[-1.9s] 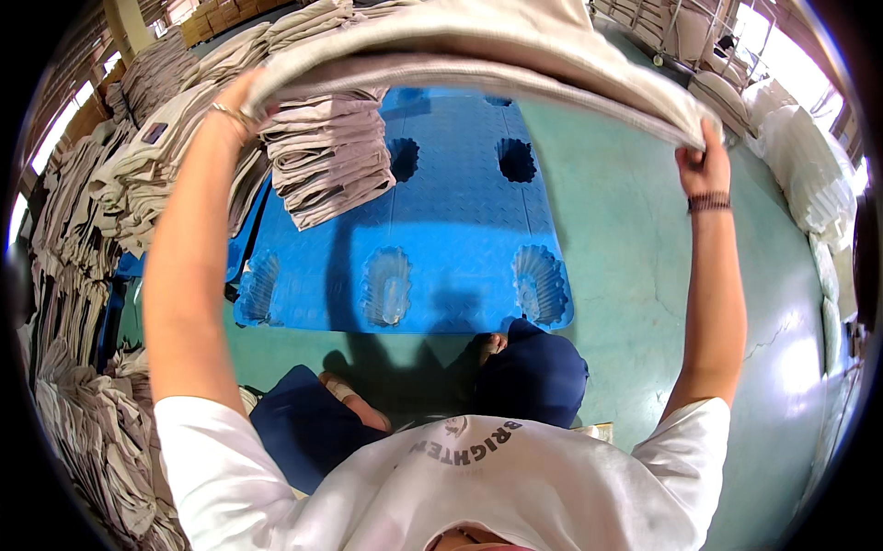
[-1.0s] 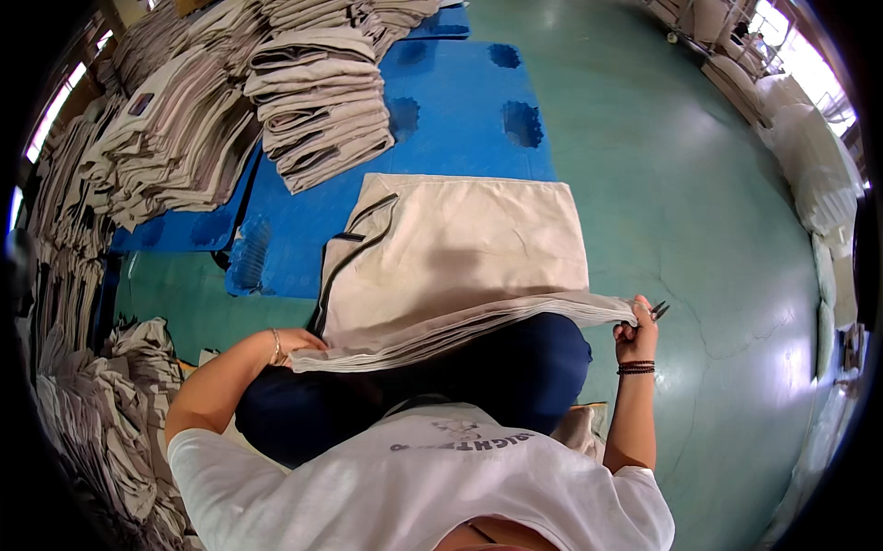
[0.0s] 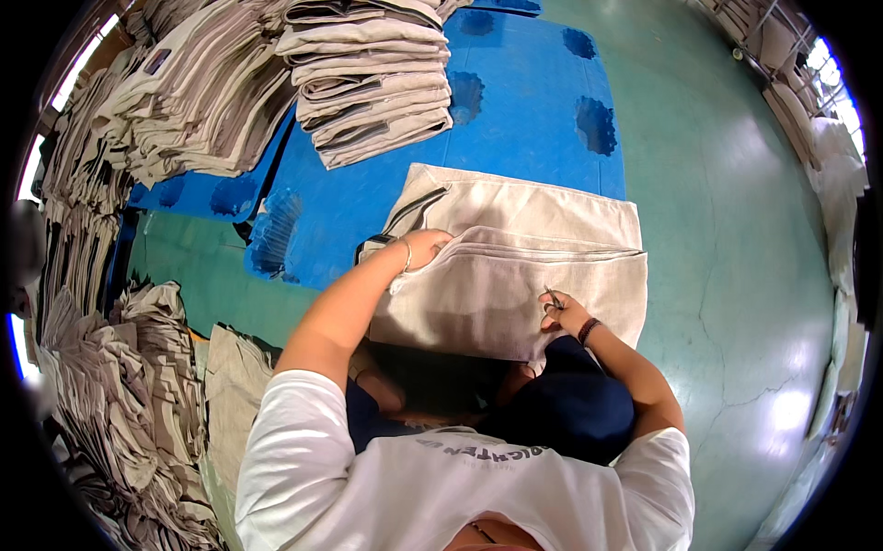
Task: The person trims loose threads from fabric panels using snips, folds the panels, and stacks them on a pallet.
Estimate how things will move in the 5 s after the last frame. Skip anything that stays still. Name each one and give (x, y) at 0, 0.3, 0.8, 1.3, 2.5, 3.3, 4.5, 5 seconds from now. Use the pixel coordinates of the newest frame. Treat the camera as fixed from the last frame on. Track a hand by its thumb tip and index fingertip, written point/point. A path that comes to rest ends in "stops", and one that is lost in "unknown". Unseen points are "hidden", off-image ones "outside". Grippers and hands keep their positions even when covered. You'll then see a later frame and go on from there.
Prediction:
beige fabric panel with black zipper: (508, 264) (501, 261) (510, 266) (535, 275) (495, 256) (495, 247) (547, 265) (542, 262)
metal thread snips: (553, 299) (585, 307) (646, 324) (711, 340) (620, 254) hidden (623, 293) hidden
left hand: (443, 251)/(453, 242) (379, 230)/(369, 209) (386, 279)/(381, 265) (346, 276)/(353, 236) (359, 252)/(341, 245) (358, 282)/(369, 298) (542, 342)/(565, 333) (507, 323)/(508, 329)
right hand: (548, 309)/(540, 302) (599, 284)/(595, 275) (629, 291)/(634, 290) (688, 340)/(691, 320) (619, 256)/(627, 261) (502, 303)/(486, 292) (617, 287)/(611, 286) (578, 280)/(581, 278)

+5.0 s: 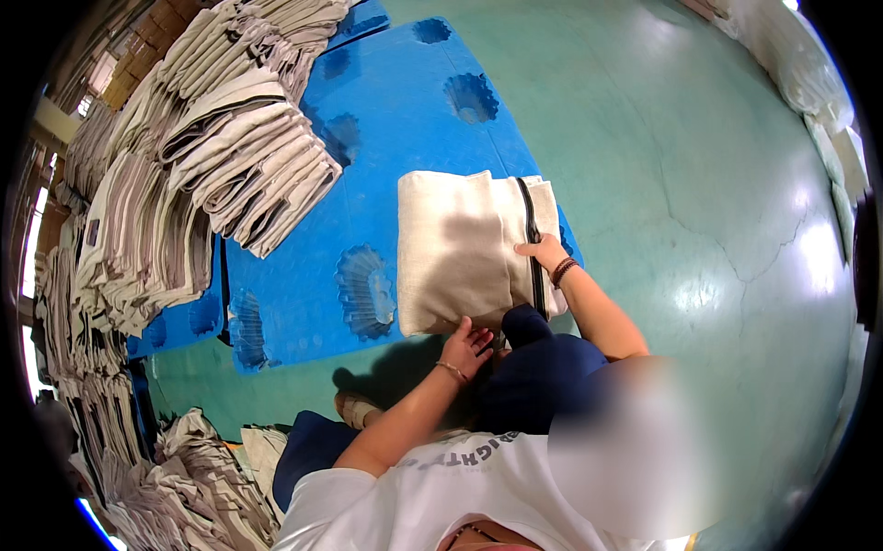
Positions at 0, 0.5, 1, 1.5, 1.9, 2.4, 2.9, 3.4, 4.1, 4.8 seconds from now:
beige fabric panel with black zipper: (476, 251) (487, 239) (413, 261) (423, 257) (434, 271) (286, 68) (217, 138) (214, 131) (233, 141) (217, 126)
metal thread snips: hidden hidden hidden hidden hidden hidden hidden hidden (256, 125) (365, 145)
left hand: (469, 321)/(476, 325) (468, 300)/(475, 305) (390, 312)/(361, 316) (409, 324)/(410, 330) (410, 330)/(401, 332) (213, 101)/(229, 106) (181, 180)/(189, 191) (178, 136)/(162, 130) (227, 170)/(215, 159) (251, 441)/(245, 436)
right hand: (518, 250)/(524, 245) (546, 260)/(565, 248) (512, 239)/(510, 241) (503, 263)/(516, 264) (530, 297)/(519, 288) outside (272, 97)/(287, 101) (206, 66)/(198, 66) (261, 127)/(244, 121) (460, 231)/(466, 237)

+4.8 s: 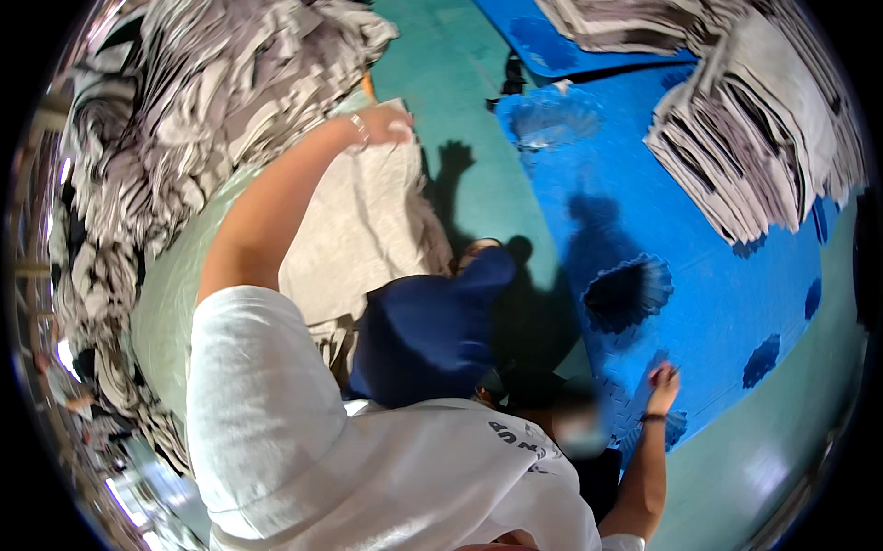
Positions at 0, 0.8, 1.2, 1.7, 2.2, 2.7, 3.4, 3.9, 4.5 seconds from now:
beige fabric panel with black zipper: (362, 227) (362, 227) (358, 223) (410, 138) (515, 121) (711, 439) (677, 343) (667, 350) (657, 366)
metal thread snips: (758, 290) (686, 434) (675, 418) (686, 367) (690, 251) hidden (644, 476) (646, 401) (602, 364)
left hand: (406, 138)/(406, 123) (419, 314)/(418, 291) (363, 262)/(365, 264) (306, 80)/(327, 56) (179, 37)/outside unknown
right hand: (667, 366)/(660, 369) (683, 425)/(679, 420) (666, 411)/(663, 406) (541, 271)/(568, 219) (665, 261)/(694, 227) unknown

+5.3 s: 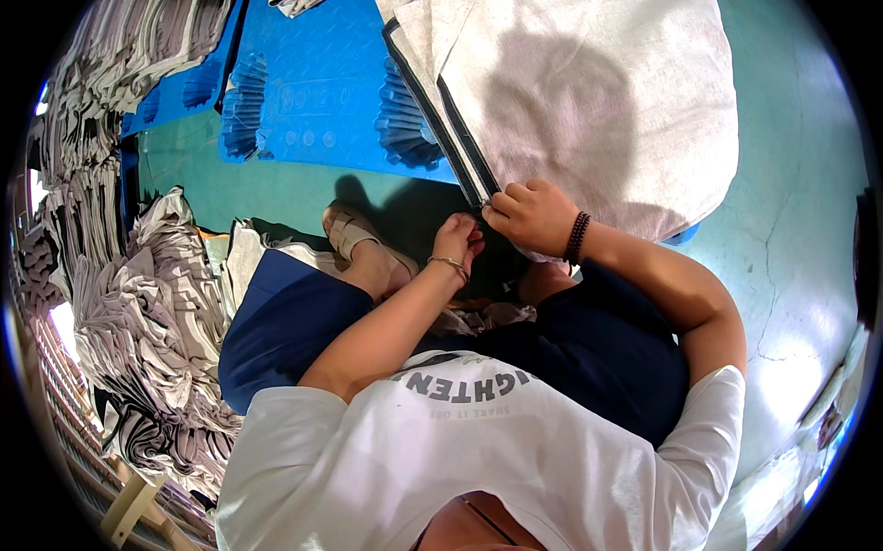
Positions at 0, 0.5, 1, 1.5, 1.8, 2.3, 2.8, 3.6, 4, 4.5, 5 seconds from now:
metal thread snips: (486, 208) (489, 208) (540, 164) (535, 149) (533, 158) (527, 181) (509, 199) (529, 163) (510, 186) (530, 149) (543, 132)
left hand: (470, 217)/(471, 220) (452, 226)/(446, 219) (471, 168)/(457, 145) (524, 204)/(527, 177) (504, 200)/(484, 168) (500, 197)/(502, 206) (489, 199)/(492, 209) (414, 224)/(401, 217) (478, 192)/(486, 168) (488, 175)/(490, 152) (498, 155)/(503, 147)
right hand: (507, 225)/(499, 216) (508, 225)/(496, 216) (542, 174)/(542, 151) (540, 166)/(542, 146) (535, 172)/(536, 150) (546, 195)/(540, 172) (533, 208)/(529, 199) (539, 176)/(540, 155) (523, 201)/(523, 172) (531, 177)/(523, 159) (537, 160)/(532, 145)

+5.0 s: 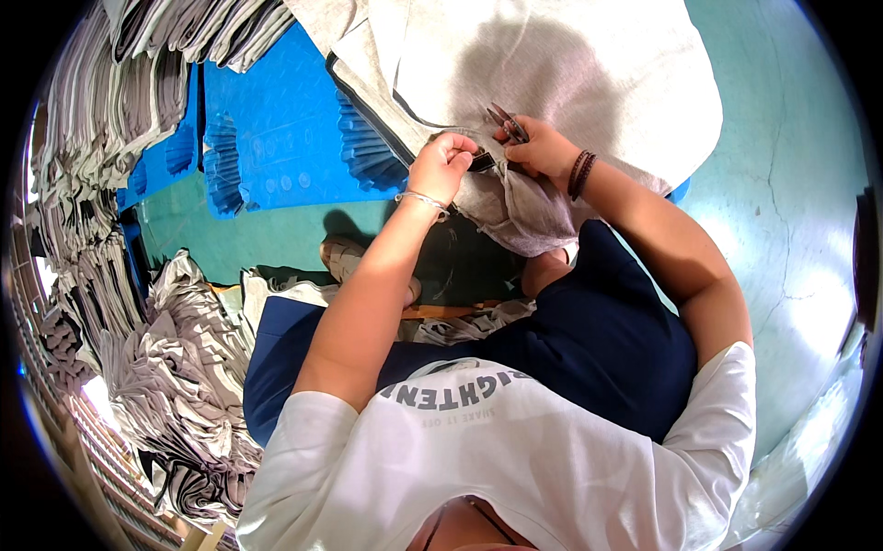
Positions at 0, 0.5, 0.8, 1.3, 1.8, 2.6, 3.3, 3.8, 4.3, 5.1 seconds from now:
beige fabric panel with black zipper: (531, 96) (534, 96) (526, 102) (527, 107) (522, 86) (523, 69) (527, 43) (540, 44) (538, 48) (539, 55)
metal thread snips: (506, 124) (521, 117) (517, 134) (502, 178) (502, 151) (565, 115) (568, 113) (497, 4) (488, 18) (476, 17)
left hand: (468, 157)/(471, 149) (449, 178)/(450, 169) (539, 244)/(537, 231) (478, 238)/(465, 217) (495, 206)/(485, 162) (484, 200)/(479, 173) (531, 120)/(527, 81) (516, 122)/(518, 92) (455, 12)/outside (452, 9)/outside
right hand: (506, 154)/(498, 139) (515, 147)/(506, 133) (513, 162)/(499, 147) (505, 196)/(497, 185) (492, 178)/(492, 160) (556, 119)/(521, 124) (563, 115)/(535, 117) (483, 15)/(477, 16) (477, 27)/(471, 30) (497, 25)/(492, 13)

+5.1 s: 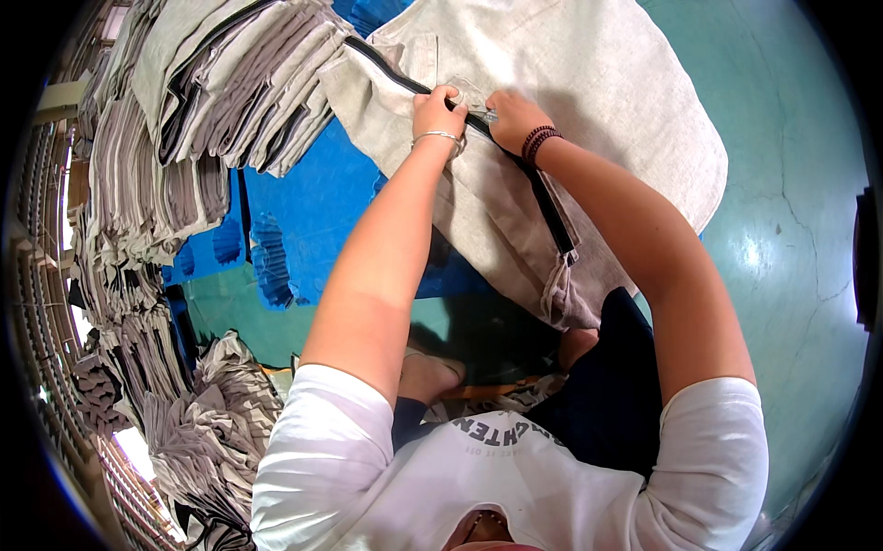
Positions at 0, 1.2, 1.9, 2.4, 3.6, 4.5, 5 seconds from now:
beige fabric panel with black zipper: (545, 138) (549, 145) (552, 148) (548, 146) (540, 144) (526, 125) (529, 128)
metal thread snips: (481, 113) (462, 109) (469, 109) (476, 113) (440, 110) (482, 125) (474, 146)
left hand: (460, 106)/(450, 98) (446, 98)/(445, 98) (457, 99)/(459, 100) (413, 104)/(412, 105) (418, 108)/(419, 115) (437, 355)/(441, 347) (431, 212)/(426, 201)
right hand: (502, 118)/(495, 105) (482, 117)/(474, 102) (483, 118)/(477, 103) (490, 117)/(480, 103) (461, 111)/(456, 107) (483, 137)/(488, 118) (471, 163)/(465, 150)

